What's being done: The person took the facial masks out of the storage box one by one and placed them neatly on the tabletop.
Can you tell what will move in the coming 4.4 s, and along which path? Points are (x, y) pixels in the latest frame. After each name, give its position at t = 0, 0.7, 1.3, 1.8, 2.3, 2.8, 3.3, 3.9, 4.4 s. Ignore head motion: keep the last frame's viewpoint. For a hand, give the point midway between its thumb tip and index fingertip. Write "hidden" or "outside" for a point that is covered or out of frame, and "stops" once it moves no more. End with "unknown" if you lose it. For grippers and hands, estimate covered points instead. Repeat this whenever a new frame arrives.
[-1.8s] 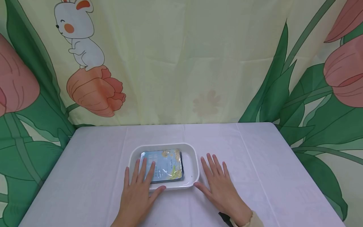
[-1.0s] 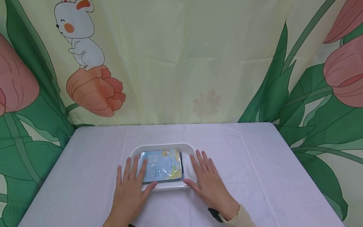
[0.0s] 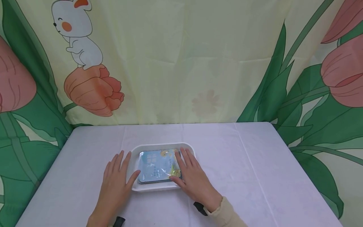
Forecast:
left hand: (136, 163) (128, 161) (129, 164) stops
right hand: (175, 165) (172, 163) (171, 162) (170, 162) (169, 162) (172, 160) (173, 159) (174, 158) (175, 157)

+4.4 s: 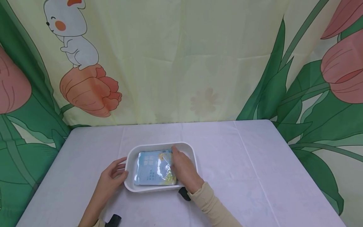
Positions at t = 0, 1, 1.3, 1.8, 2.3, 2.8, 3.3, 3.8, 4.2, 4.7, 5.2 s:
light blue facial mask packet with yellow flowers: (155, 168) (157, 167) (157, 166) (158, 166) (160, 164) (163, 160) (169, 156) (177, 153) (183, 149) (191, 146) (198, 142)
right hand: (174, 157) (171, 157) (171, 156) (171, 154) (174, 151) (178, 149) (184, 145) (192, 142) (199, 140) (206, 136) (213, 133)

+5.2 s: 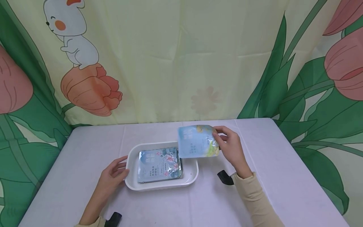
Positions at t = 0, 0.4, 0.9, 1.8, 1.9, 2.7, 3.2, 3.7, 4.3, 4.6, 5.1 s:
light blue facial mask packet with yellow flowers: (198, 141) (203, 139) (209, 138) (214, 134) (213, 135) (209, 139) (206, 141) (204, 142) stops
right hand: (214, 132) (219, 131) (225, 129) (229, 126) (228, 126) (224, 130) (220, 133) (218, 137) (221, 135) (219, 135) (214, 135)

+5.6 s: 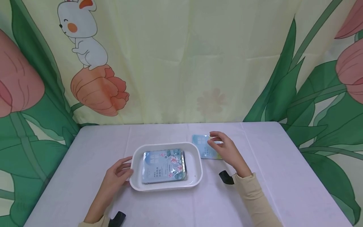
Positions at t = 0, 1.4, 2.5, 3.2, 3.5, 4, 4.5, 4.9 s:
right hand: (211, 138) (189, 149) (178, 160) (179, 162) (178, 162) (174, 164) stops

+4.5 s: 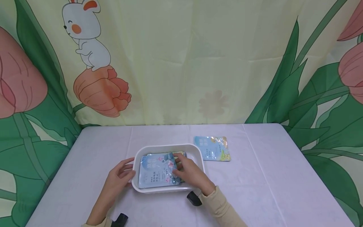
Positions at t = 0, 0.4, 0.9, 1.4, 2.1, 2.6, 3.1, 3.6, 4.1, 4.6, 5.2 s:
blue facial mask packet with pink flowers: (160, 170) (160, 170) (161, 169) (165, 168) (168, 165) (173, 161) (178, 158) (187, 155) (195, 153) (203, 151) (213, 146)
right hand: (174, 165) (175, 164) (176, 160) (179, 159) (184, 156) (188, 154) (194, 151) (203, 149) (212, 146) (221, 145) (234, 139)

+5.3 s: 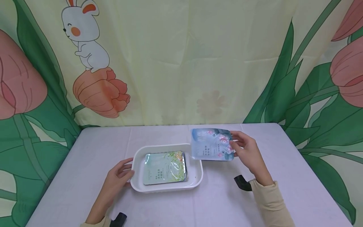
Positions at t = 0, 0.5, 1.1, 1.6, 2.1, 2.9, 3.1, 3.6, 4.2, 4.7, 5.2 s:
blue facial mask packet with pink flowers: (212, 144) (220, 143) (230, 142) (237, 143) (241, 144) (243, 145) (243, 146) (243, 147) stops
right hand: (232, 137) (240, 136) (250, 135) (256, 136) (261, 136) (261, 138) (261, 138) (261, 141) (259, 144) stops

